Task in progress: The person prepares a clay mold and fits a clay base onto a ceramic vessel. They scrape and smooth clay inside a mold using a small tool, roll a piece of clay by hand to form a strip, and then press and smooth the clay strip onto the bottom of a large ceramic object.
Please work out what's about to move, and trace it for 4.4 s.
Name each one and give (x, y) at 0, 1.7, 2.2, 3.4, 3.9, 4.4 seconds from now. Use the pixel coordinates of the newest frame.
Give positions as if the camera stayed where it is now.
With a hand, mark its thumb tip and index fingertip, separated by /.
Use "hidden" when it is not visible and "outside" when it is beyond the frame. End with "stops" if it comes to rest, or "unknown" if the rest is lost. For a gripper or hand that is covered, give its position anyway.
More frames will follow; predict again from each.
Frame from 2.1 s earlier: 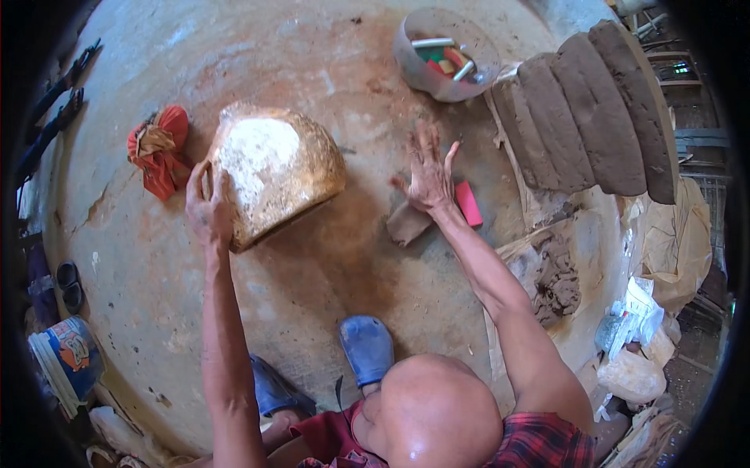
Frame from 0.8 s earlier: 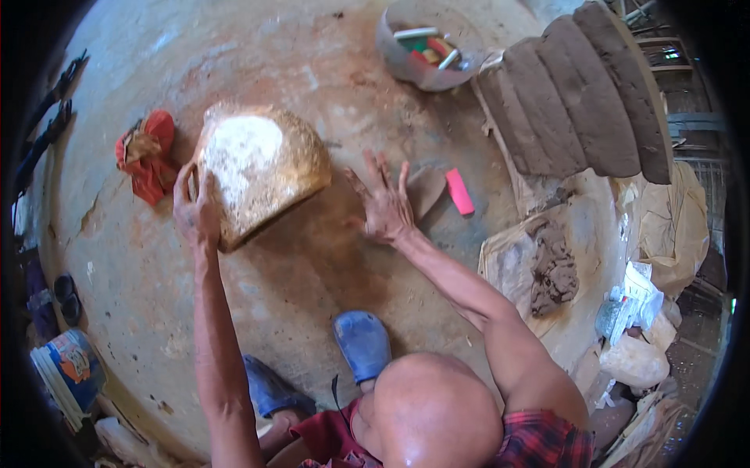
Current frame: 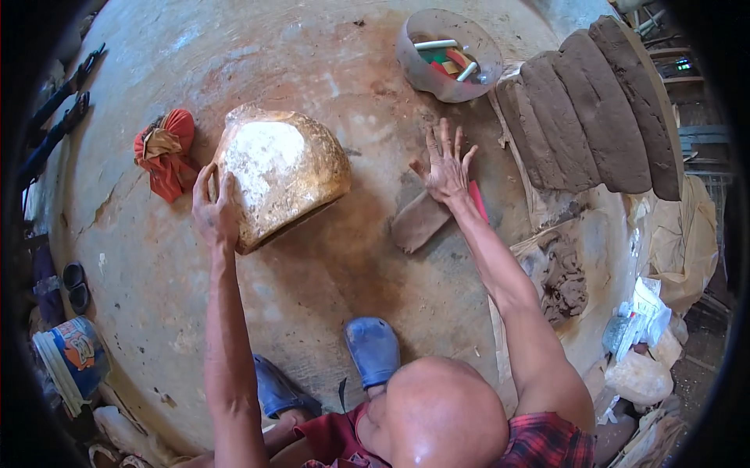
brown clay slab: (423, 218) (421, 211) (401, 260) (294, 218) (291, 223) (289, 224)
large white and tan mold: (279, 173) (279, 173) (279, 173) (279, 173) (267, 179) (265, 180)
left hand: (221, 178)/(207, 167) (211, 172)/(195, 164) (336, 240)/(391, 221) (269, 250)/(249, 246) (261, 246)/(230, 216) (263, 249)/(238, 213)
right hand: (403, 166)/(426, 124) (440, 185)/(447, 177) (410, 294)/(421, 263) (329, 215)/(335, 196) (330, 205)/(328, 161) (333, 202)/(317, 164)

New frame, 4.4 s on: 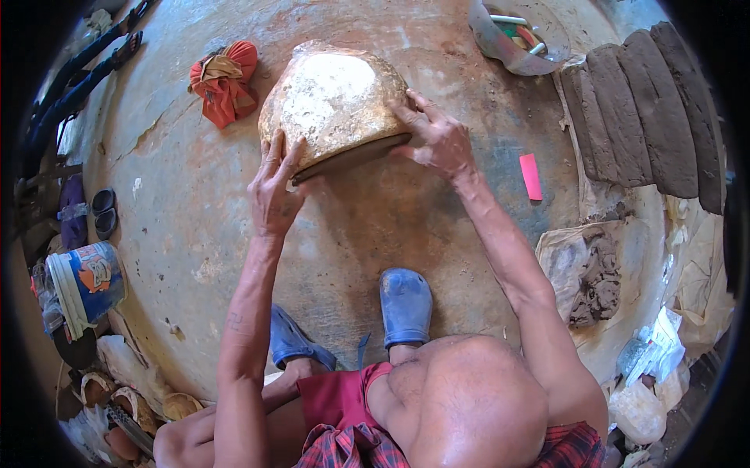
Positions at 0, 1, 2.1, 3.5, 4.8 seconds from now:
left hand: (319, 179)/(301, 137) (325, 170)/(315, 128) (343, 163)/(332, 120) (317, 179)/(270, 139) (332, 174)/(278, 135)
right hand: (400, 145)/(392, 102) (395, 142)/(377, 102) (378, 150)/(362, 109) (391, 157)/(423, 100) (379, 154)/(418, 87)

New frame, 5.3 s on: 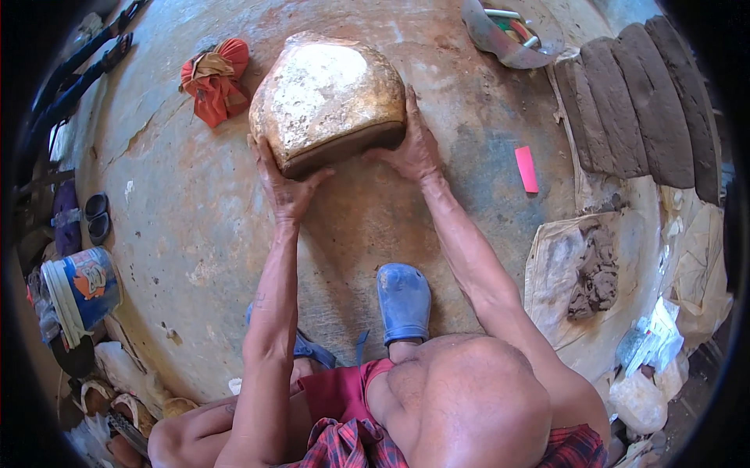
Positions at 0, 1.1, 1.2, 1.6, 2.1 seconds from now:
left hand: (324, 169)/(257, 138) (330, 162)/(253, 146) (331, 163)/(255, 146) (326, 172)/(255, 150) (298, 175)/(264, 126)
right hand: (361, 155)/(405, 85) (336, 159)/(410, 101) (333, 159)/(411, 103) (324, 160)/(407, 108) (355, 145)/(398, 81)

